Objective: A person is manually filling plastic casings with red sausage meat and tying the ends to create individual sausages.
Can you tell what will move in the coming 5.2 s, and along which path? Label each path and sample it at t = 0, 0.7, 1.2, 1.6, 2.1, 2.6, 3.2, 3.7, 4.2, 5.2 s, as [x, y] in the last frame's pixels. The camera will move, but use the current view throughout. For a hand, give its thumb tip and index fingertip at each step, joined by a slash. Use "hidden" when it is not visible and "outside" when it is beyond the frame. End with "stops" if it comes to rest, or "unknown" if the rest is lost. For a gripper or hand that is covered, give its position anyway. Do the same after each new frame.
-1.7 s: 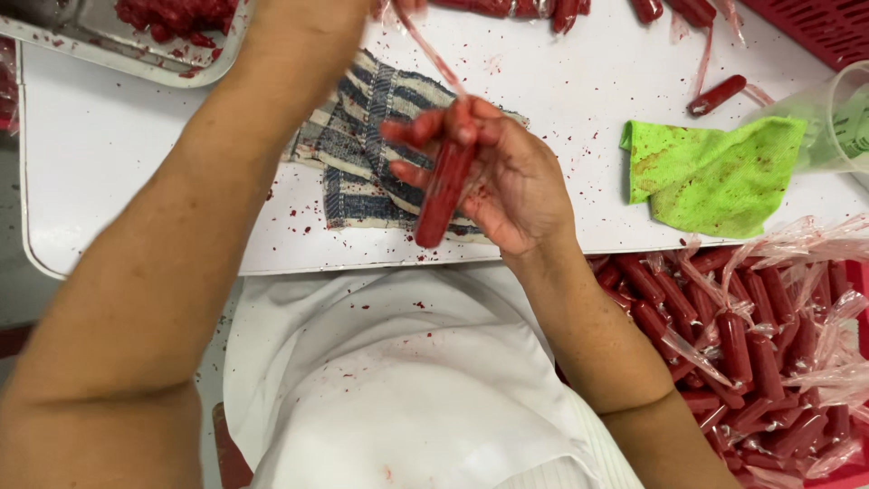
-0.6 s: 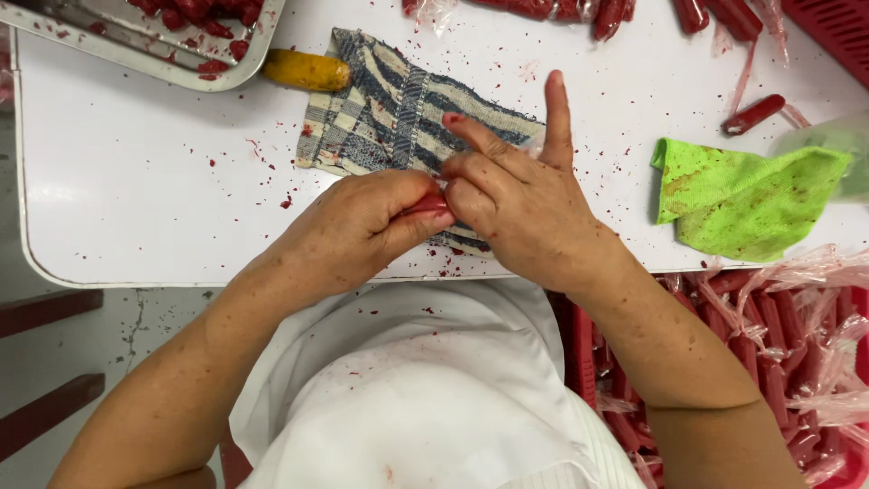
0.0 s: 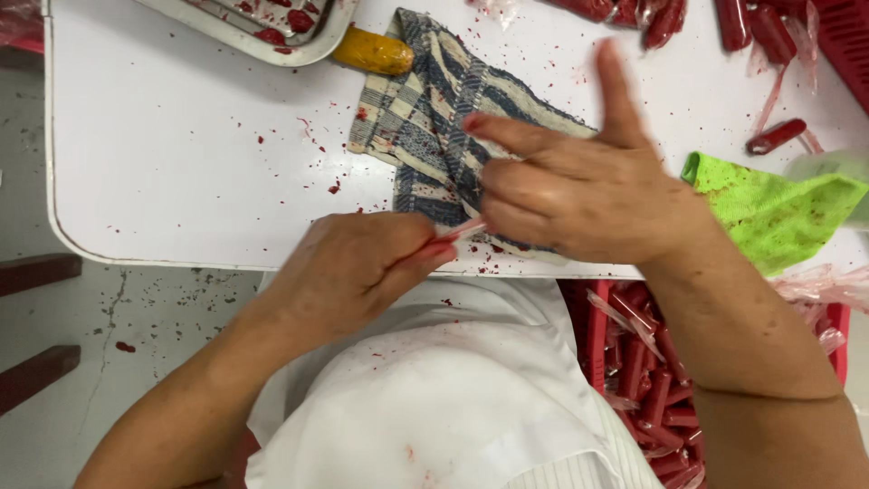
yellow-handled pricking tool: [372, 52] [372, 52] [372, 52] [372, 52] [419, 72] [528, 233] [503, 194] [472, 145] stops
red sausage in plastic casing: [434, 244] [381, 246] [507, 227] [545, 197] [514, 222] [507, 215] [510, 214] [586, 205] [576, 207] [621, 184]
left hand: [446, 262]/[406, 282] [410, 222]/[392, 265] [575, 168]/[563, 198] unknown
right hand: [489, 195]/[522, 204] [425, 180]/[374, 180] [530, 219]/[507, 227] [535, 226]/[538, 229] [514, 295]/[498, 282] [504, 288]/[494, 277] [511, 289]/[492, 277] [619, 214]/[597, 219] [620, 194]/[599, 207] [616, 227]/[567, 195]

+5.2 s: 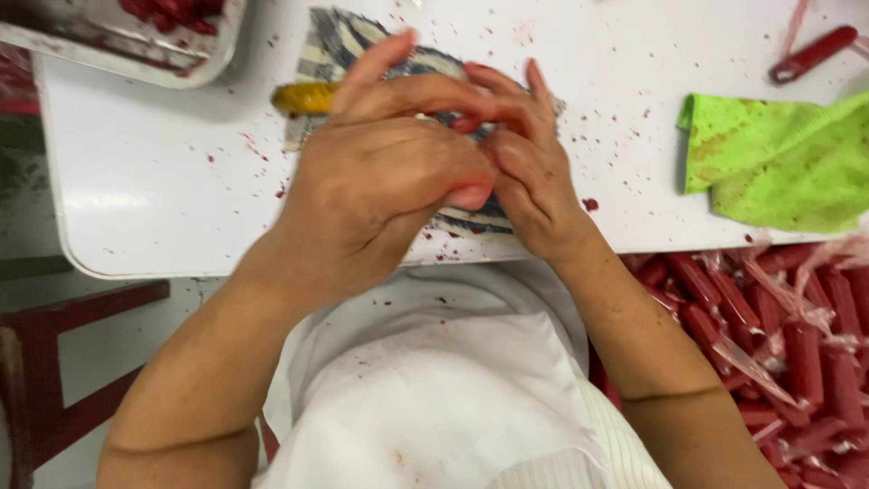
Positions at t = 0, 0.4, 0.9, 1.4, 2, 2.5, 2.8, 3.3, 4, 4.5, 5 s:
red sausage in plastic casing: [468, 125] [514, 134] [495, 130] [419, 191] [424, 209] [445, 172] [454, 202] [466, 152] [559, 118] hidden hidden
left hand: [488, 190]/[494, 159] [429, 262]/[449, 178] [298, 246]/[340, 215] [396, 286]/[403, 296] [471, 217]/[478, 232] [445, 210]/[431, 235] [471, 247]/[455, 185] [477, 223]/[447, 176] outside outside [442, 152]/[550, 111]
right hand: [500, 176]/[459, 151] [562, 115]/[549, 126] [444, 194]/[441, 194] [413, 264]/[412, 256] [488, 200]/[488, 196] [473, 214]/[467, 218] [470, 201]/[460, 218] [459, 172]/[461, 161] [571, 39]/[548, 61] [541, 156]/[521, 134] [536, 85]/[512, 16]

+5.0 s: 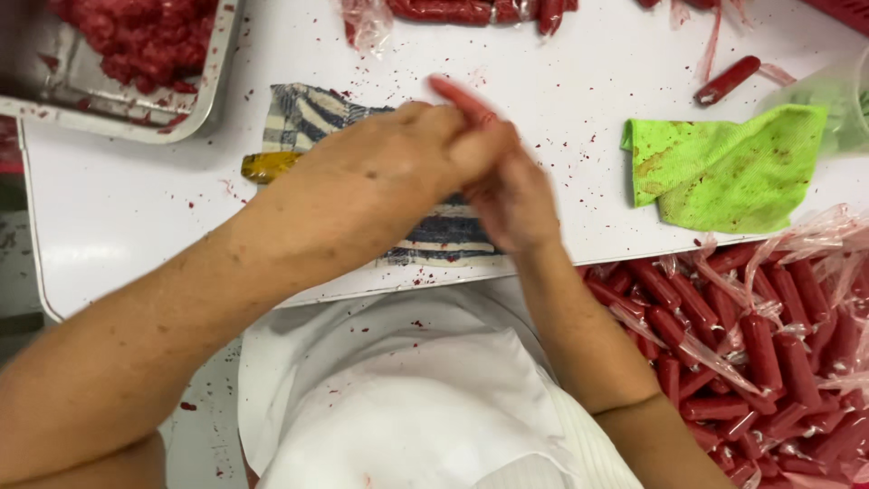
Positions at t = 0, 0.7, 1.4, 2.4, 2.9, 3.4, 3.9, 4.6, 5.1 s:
red sausage in plastic casing: [482, 23] [434, 180] [411, 224] [332, 301] [239, 251] [393, 218] [440, 206] [407, 322] [408, 156]
left hand: [416, 189]/[505, 149] [467, 194]/[449, 123] [436, 246]/[406, 253] [348, 308]/[332, 331] [262, 214]/[288, 257] [380, 187]/[410, 210] [316, 229]/[366, 230] [403, 275]/[425, 283] [443, 227]/[446, 249]
right hand: [492, 128]/[467, 73] [499, 100]/[470, 130] [436, 208]/[449, 220] [390, 282]/[394, 196] [210, 138]/[180, 111] [409, 218]/[405, 239] [444, 218]/[445, 214] [460, 306]/[468, 305] [456, 200]/[445, 213]

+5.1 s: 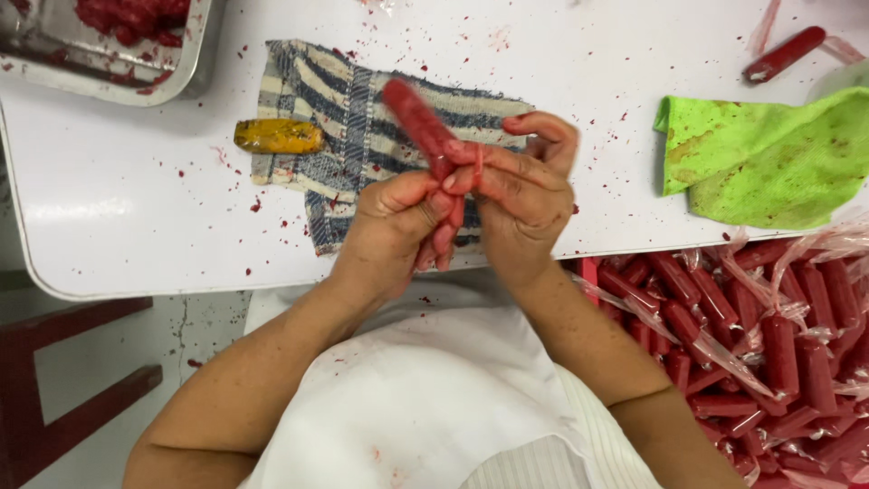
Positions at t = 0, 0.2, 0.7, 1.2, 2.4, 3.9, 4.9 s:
red sausage in plastic casing: [418, 125] [426, 166] [462, 182] [483, 137] hidden hidden hidden
red sausage in plastic casing: hidden hidden hidden hidden [508, 52] [424, 151] [413, 234]
left hand: [453, 206]/[455, 231] [434, 227]/[431, 246] [482, 230]/[458, 167] [461, 171]/[435, 132] [530, 64]/[511, 64] [420, 177]/[423, 206] [441, 220]/[446, 233]
right hand: [470, 179]/[456, 192] [459, 232]/[446, 224] [476, 190]/[460, 196] [459, 149]/[478, 130] [618, 70]/[558, 43] [453, 158]/[431, 183] [460, 201]/[461, 188]

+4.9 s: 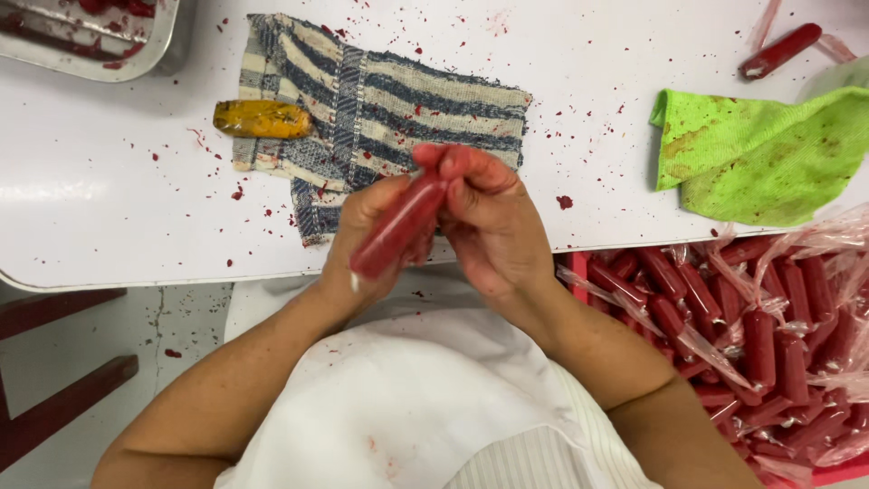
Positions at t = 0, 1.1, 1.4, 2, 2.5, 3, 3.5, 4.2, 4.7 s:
red sausage in plastic casing: [399, 225] [433, 162] [473, 145] [576, 102] outside stops
red sausage in plastic casing: hidden hidden hidden hidden outside [409, 116] [304, 217] [69, 208] [327, 177]
left hand: [429, 213]/[434, 227] [462, 215]/[427, 166] [441, 183]/[402, 115] unknown
right hand: [449, 195]/[450, 181] [459, 192]/[439, 161] [443, 157]/[473, 131] [640, 25]/[622, 34] outside [459, 125]/[480, 8] [303, 168]/[345, 198] outside/[64, 120] [373, 191]/[371, 208]

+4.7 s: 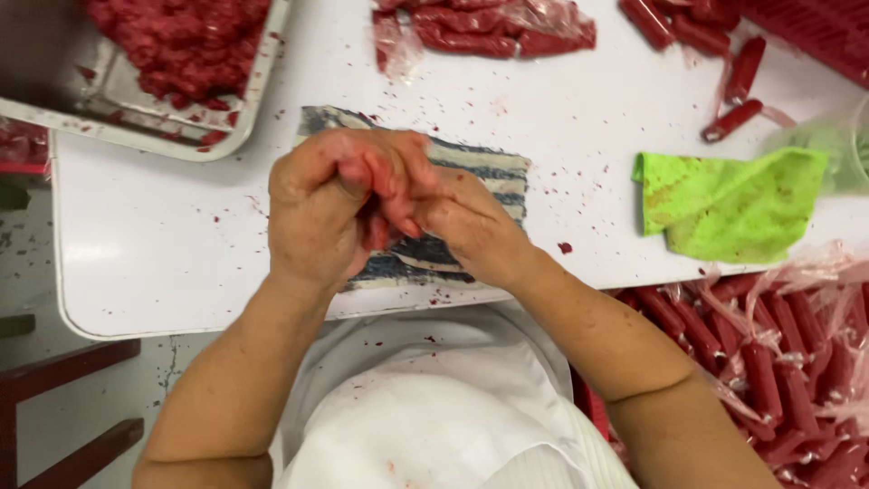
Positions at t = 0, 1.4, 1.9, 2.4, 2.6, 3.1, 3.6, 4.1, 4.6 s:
red sausage in plastic casing: [383, 217] [442, 178] [464, 229] [463, 235] [468, 213] [471, 189] [485, 202] [658, 15] hidden
red sausage in plastic casing: [554, 41] [554, 41] [554, 41] [554, 41] [554, 41] [554, 41] [554, 41] [554, 41] [502, 93]
left hand: [358, 181]/[384, 201] [471, 232]/[459, 252] [481, 290]/[459, 218] [485, 264]/[458, 222] [486, 243]/[451, 210] [475, 189]/[476, 181] [503, 199]/[502, 206] [585, 34]/[578, 6] [513, 106]/[498, 108]
right hand: [413, 229]/[411, 243] [479, 201]/[467, 212] [469, 238]/[463, 250] [480, 258]/[462, 239] [488, 238]/[464, 211] [470, 198]/[469, 185] [467, 207]/[459, 198] outside [517, 103]/[524, 87]

